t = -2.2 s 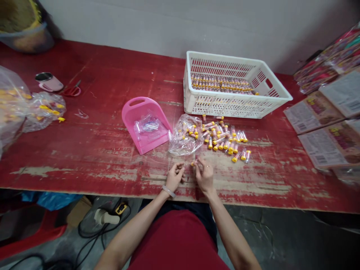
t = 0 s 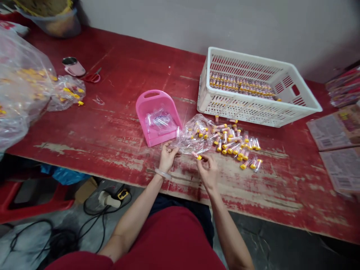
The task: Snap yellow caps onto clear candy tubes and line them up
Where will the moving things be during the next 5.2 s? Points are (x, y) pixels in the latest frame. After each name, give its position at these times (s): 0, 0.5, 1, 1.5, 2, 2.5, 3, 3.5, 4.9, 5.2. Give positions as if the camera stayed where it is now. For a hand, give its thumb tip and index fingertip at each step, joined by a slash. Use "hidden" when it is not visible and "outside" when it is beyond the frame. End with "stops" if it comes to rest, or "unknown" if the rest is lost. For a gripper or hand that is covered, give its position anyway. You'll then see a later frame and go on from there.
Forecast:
yellow cap with pink candy stick: (198, 157) (194, 159) (194, 161) (191, 164) (192, 162) (193, 162) (192, 159) (190, 158) (189, 163) (189, 161)
clear plastic tube: (173, 148) (187, 157) (189, 159) (187, 161) (190, 160) (191, 160) (190, 157) (187, 156) (189, 163) (189, 161)
left hand: (180, 146)/(173, 143) (190, 155)/(181, 150) (192, 157)/(183, 151) (190, 162)/(190, 155) (192, 164)/(195, 159) (192, 165)/(195, 159) (188, 160)/(188, 153) (186, 156)/(182, 147) (188, 166)/(190, 161) (187, 166)/(190, 159)
right hand: (199, 160)/(200, 156) (195, 163)/(197, 159) (195, 165)/(197, 160) (191, 165)/(192, 163) (191, 166)/(192, 162) (190, 166)/(193, 160) (190, 166)/(193, 160) (191, 166)/(193, 160) (188, 164)/(187, 160) (187, 164)/(187, 158)

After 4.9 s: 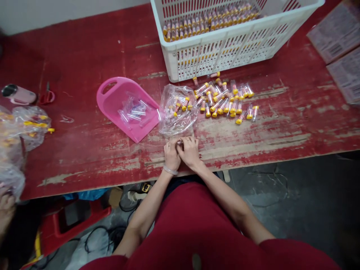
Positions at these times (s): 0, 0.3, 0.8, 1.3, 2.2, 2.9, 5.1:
yellow cap with pink candy stick: (179, 143) (179, 141) (180, 141) (181, 140) (186, 146) (188, 143) (191, 150)
clear plastic tube: (179, 143) (178, 141) (179, 141) (181, 140) (189, 147) (193, 141) (199, 145)
left hand: (179, 146)/(180, 140) (178, 146)/(178, 139) (179, 150)/(176, 141) (178, 149)/(178, 141) (168, 148)/(169, 142) (169, 148)/(170, 143) (162, 164)/(150, 152)
right hand: (178, 144)/(177, 140) (178, 144)/(176, 139) (180, 145)/(178, 138) (182, 142)/(181, 136) (183, 148)/(185, 143) (190, 141)/(191, 136) (196, 147)/(198, 137)

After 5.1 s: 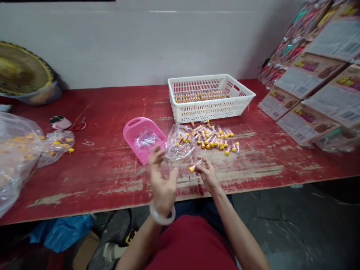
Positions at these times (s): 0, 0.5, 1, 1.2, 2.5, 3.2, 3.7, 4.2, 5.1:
yellow cap with pink candy stick: (192, 168) (186, 164) hidden hidden hidden hidden hidden hidden hidden
clear plastic tube: (199, 164) (187, 164) (188, 162) (188, 161) hidden hidden hidden hidden hidden
clear plastic tube: hidden hidden hidden hidden (159, 158) (183, 159) (182, 162) (184, 164) (181, 161)
yellow cap with pink candy stick: hidden hidden hidden hidden (190, 136) (187, 159) (186, 163) (186, 166) (181, 163)
left hand: (173, 170)/(167, 158) (164, 161)/(163, 154) (154, 152)/(152, 148) (155, 153)/(151, 150) (163, 155)/(160, 154) (181, 157)/(182, 160) (181, 160)/(180, 160) (187, 166)/(186, 161) (182, 164)/(181, 160)
right hand: (197, 164)/(198, 158) (185, 167)/(184, 160) (187, 164)/(187, 158) (188, 164)/(187, 157) (190, 138)/(189, 138) (188, 157)/(186, 158) (189, 163)/(185, 163) (189, 168)/(185, 162) (195, 165)/(194, 161)

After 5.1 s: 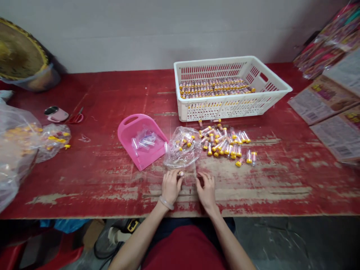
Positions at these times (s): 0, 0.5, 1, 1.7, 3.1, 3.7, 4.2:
left hand: (182, 176)/(181, 171) (185, 175)/(185, 173) (183, 175)/(183, 170) (184, 175)/(182, 173) (181, 177)/(183, 171) (180, 176)/(181, 170) (188, 179)/(188, 176)

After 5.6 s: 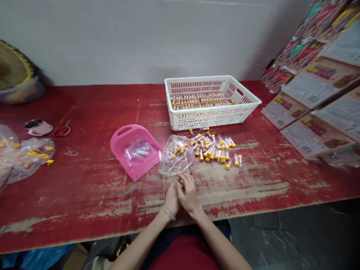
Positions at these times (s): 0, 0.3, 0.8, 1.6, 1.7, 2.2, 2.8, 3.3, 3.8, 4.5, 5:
clear plastic tube: (181, 182) (188, 183) (228, 148) hidden hidden hidden hidden hidden hidden hidden hidden
clear plastic tube: hidden hidden hidden hidden (139, 150) (163, 168) (177, 177) (179, 183) (186, 182) (188, 181) (192, 179)
yellow cap with pink candy stick: hidden hidden hidden hidden (178, 154) (183, 164) (183, 176) (183, 179) (185, 180) (187, 179) (193, 176)
right hand: (179, 183)/(176, 176) (191, 185)/(190, 179) (223, 146)/(226, 145) (186, 158)/(184, 157) (180, 155)/(179, 154) (183, 162)/(184, 161) (182, 177)/(182, 172) (182, 181)/(181, 174) (186, 184)/(183, 175) (188, 186)/(186, 175) (187, 183)/(190, 172)

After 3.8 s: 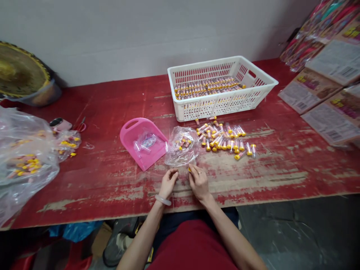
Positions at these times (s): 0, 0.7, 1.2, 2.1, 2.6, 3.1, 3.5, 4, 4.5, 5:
clear plastic tube: (191, 171) (193, 170) (197, 168) (181, 170) (183, 174) (187, 175) (203, 165) (234, 145) stops
yellow cap with pink candy stick: (190, 170) (192, 169) (198, 166) (180, 172) (182, 176) (189, 177) (205, 169) (234, 149) stops
clear plastic tube: hidden hidden hidden hidden hidden hidden hidden hidden (156, 140) (193, 174)
left hand: (179, 173)/(178, 171) (179, 173)/(178, 171) (180, 174)/(179, 172) (185, 173)/(183, 167) (188, 178)/(186, 174) (190, 179)/(189, 174) (190, 174)/(188, 167) (169, 169)/(169, 166) (160, 140)/(158, 138) (186, 162)/(186, 157)
right hand: (192, 174)/(188, 165) (194, 175)/(192, 165) (194, 173)/(196, 162) (196, 174)/(195, 168) (200, 173)/(198, 167) (197, 175)/(194, 171) (206, 168)/(205, 164) (230, 149)/(231, 147) (210, 162)/(209, 159) (195, 170)/(197, 166)

